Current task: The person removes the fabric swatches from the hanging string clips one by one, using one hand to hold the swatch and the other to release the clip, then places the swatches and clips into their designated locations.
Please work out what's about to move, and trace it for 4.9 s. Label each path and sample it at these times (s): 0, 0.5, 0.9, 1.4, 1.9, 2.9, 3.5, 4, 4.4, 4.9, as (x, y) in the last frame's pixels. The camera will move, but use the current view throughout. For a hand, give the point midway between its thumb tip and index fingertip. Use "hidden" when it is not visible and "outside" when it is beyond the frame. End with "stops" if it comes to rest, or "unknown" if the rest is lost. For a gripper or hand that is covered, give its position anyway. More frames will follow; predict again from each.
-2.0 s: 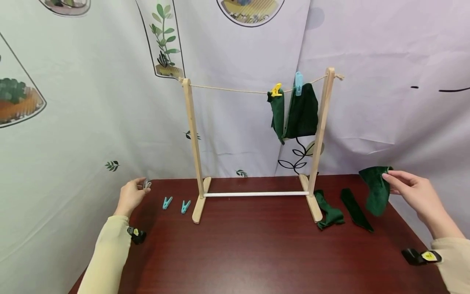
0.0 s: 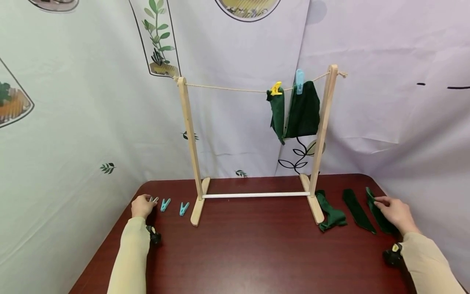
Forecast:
green triangular fabric swatch: (380, 212) (385, 214) (383, 215) (385, 216) (406, 231) stops
left hand: (146, 202) (146, 202) (146, 202) (146, 202) (145, 182) (168, 140) (213, 126) (248, 109) (264, 96) (278, 89)
right hand: (378, 203) (380, 203) (380, 202) (380, 202) (388, 186) (361, 155) (324, 147) (299, 130) (290, 115) (285, 107)

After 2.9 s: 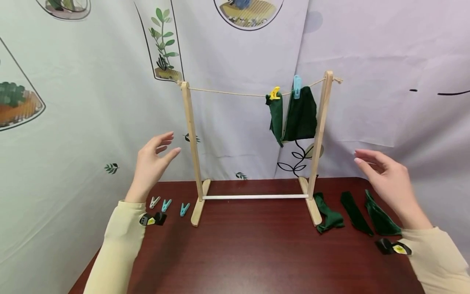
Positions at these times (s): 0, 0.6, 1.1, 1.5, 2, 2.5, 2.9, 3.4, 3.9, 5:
yellow clothespin: (275, 93) (275, 93) (275, 93) (275, 93) (275, 93) (275, 92) (273, 87) (273, 92) (272, 95) (265, 94)
long green fabric swatch: (276, 118) (276, 118) (276, 118) (276, 118) (276, 118) (275, 121) (276, 119) (275, 121) (276, 122) (283, 140)
left hand: (171, 141) (214, 128) (248, 112) (262, 100) (276, 93) (279, 88) (276, 84) (275, 86) (274, 83) (265, 82)
right hand: (356, 157) (320, 149) (296, 132) (288, 119) (283, 111) (279, 110) (277, 107) (276, 107) (277, 107) (281, 124)

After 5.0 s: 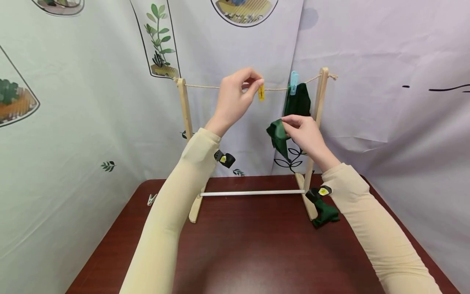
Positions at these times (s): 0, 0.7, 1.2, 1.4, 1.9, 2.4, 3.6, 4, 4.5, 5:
yellow clothespin: (261, 91) (241, 116) (217, 131) (207, 141) (181, 160) (166, 187) (164, 219) (166, 221) stops
long green fabric swatch: (279, 136) (305, 166) (327, 191) (334, 200) (347, 218) (354, 232) (348, 259) stops
left hand: (261, 79) (239, 106) (213, 125) (202, 134) (176, 155) (161, 179) (162, 217) (163, 219) stops
right hand: (278, 121) (304, 152) (322, 177) (325, 186) (335, 199) (343, 212) (338, 242) (337, 245) (336, 247) (337, 249)

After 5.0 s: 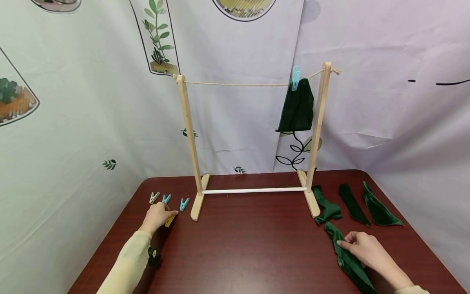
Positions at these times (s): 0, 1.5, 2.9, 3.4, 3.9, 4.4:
left hand: (168, 219) (180, 190) (241, 127) (259, 106) (278, 90) (291, 79)
right hand: (340, 248) (341, 221) (321, 141) (321, 121) (316, 108) (311, 101)

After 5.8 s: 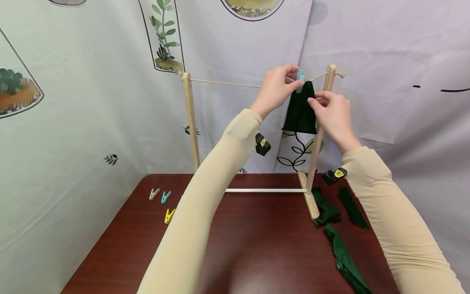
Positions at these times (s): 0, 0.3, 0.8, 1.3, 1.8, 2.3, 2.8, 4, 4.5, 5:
light blue clothespin: (300, 80) (301, 81) (300, 83) (301, 86) (300, 86) (305, 77) (309, 74) (264, 86) (212, 104) (162, 130)
wide dark green fabric swatch: (301, 109) (302, 111) (305, 113) (307, 114) (305, 114) (306, 114) (309, 116) (331, 131) (361, 142) (389, 158)
left hand: (302, 73) (302, 74) (302, 78) (302, 82) (301, 82) (306, 74) (309, 72) (263, 80) (208, 98) (157, 122)
right hand: (310, 92) (310, 92) (311, 90) (312, 90) (310, 91) (311, 90) (310, 91) (333, 105) (364, 115) (398, 134)

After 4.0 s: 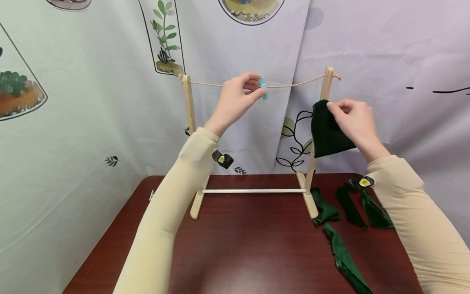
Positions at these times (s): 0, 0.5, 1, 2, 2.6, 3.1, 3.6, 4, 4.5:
light blue clothespin: (264, 88) (213, 106) (164, 131) (139, 188) (145, 207) (151, 213) (155, 216) stops
wide dark green fabric swatch: (328, 131) (357, 141) (384, 156) (411, 226) (392, 253) (385, 256) (379, 259) stops
left hand: (262, 82) (209, 99) (159, 124) (132, 182) (139, 202) (146, 209) (149, 214) stops
right hand: (330, 106) (359, 116) (391, 133) (423, 204) (396, 236) unknown

